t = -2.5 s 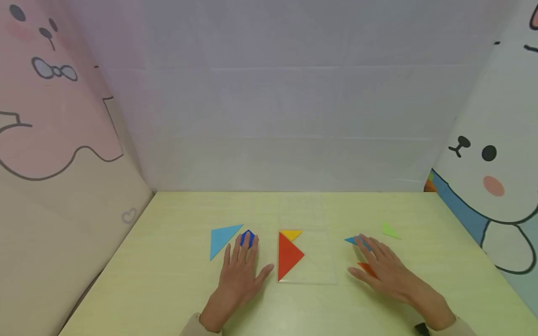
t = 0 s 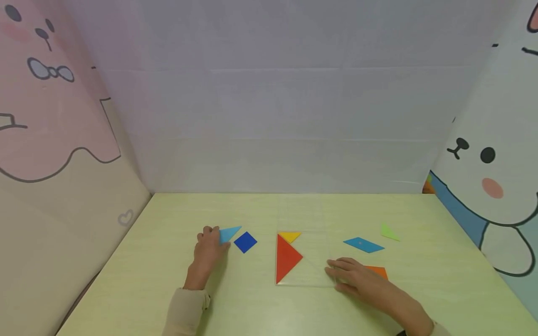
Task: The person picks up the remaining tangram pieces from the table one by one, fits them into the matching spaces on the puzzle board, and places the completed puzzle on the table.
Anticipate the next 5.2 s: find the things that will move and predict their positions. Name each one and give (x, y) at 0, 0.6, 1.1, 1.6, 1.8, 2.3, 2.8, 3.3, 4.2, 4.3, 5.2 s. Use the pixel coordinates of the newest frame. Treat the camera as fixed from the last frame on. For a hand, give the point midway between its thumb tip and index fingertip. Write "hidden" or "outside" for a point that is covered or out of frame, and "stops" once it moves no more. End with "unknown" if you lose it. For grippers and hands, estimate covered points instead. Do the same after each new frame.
large light blue triangle: (224, 235) (223, 235) (222, 236) (222, 237) (222, 238) (223, 240) (231, 235) (240, 237) (263, 244) (266, 245) (287, 258)
left hand: (221, 236) (219, 236) (219, 236) (217, 235) (217, 234) (219, 232) (226, 229) (237, 228) (261, 235) (264, 237) (288, 249)

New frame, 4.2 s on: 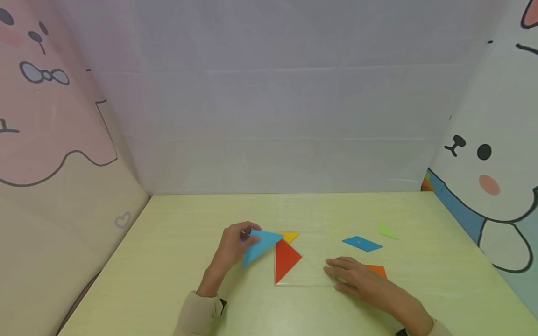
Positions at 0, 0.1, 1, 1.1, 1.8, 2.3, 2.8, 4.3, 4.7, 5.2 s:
large light blue triangle: (260, 245) (263, 246) (284, 258) (287, 261) (302, 270) (304, 272) (305, 273) stops
left hand: (259, 235) (262, 237) (285, 249) (288, 251) (303, 260) (306, 262) (307, 264) stops

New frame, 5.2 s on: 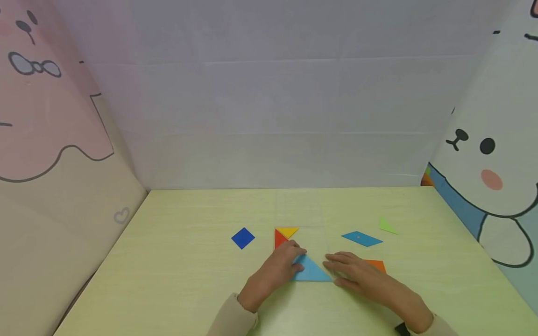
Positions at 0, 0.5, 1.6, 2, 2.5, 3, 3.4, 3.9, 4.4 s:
left hand: (304, 261) (303, 264) (302, 275) stops
right hand: (327, 272) (327, 272) (329, 273) (329, 271) (332, 262) (337, 254) (342, 247) (349, 244) (356, 241)

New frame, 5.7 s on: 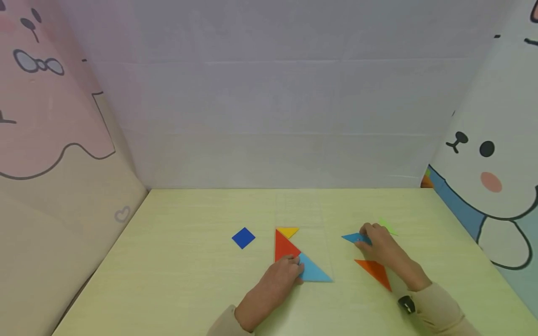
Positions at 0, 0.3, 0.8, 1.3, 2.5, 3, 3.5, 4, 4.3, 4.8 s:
blue parallelogram: (360, 239) (360, 240) (359, 244) (358, 246) (353, 250) (347, 250) (340, 250) (334, 252) (330, 254) (325, 255)
right hand: (357, 241) (355, 240) (355, 241) (354, 241) (349, 242) (344, 242) (339, 242) (333, 244) (329, 244) (324, 246)

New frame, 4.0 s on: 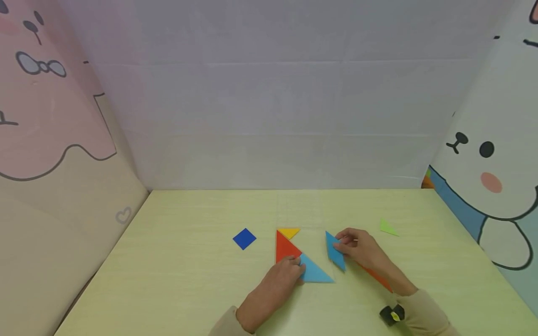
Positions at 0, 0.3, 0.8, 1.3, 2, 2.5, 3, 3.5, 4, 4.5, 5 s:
blue parallelogram: (335, 252) (332, 253) (326, 254) (324, 256) stops
right hand: (334, 244) (330, 244) (325, 246) (322, 249) (321, 251) (323, 253) (323, 254) (324, 255) (321, 259) (320, 265) (321, 271)

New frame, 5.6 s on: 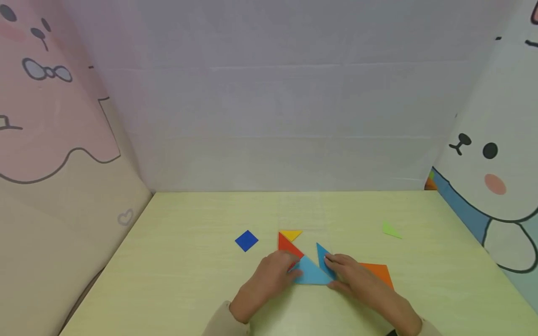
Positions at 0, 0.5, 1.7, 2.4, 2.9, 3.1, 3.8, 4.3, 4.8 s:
left hand: (299, 270) (288, 261) (257, 244) (247, 240) stops

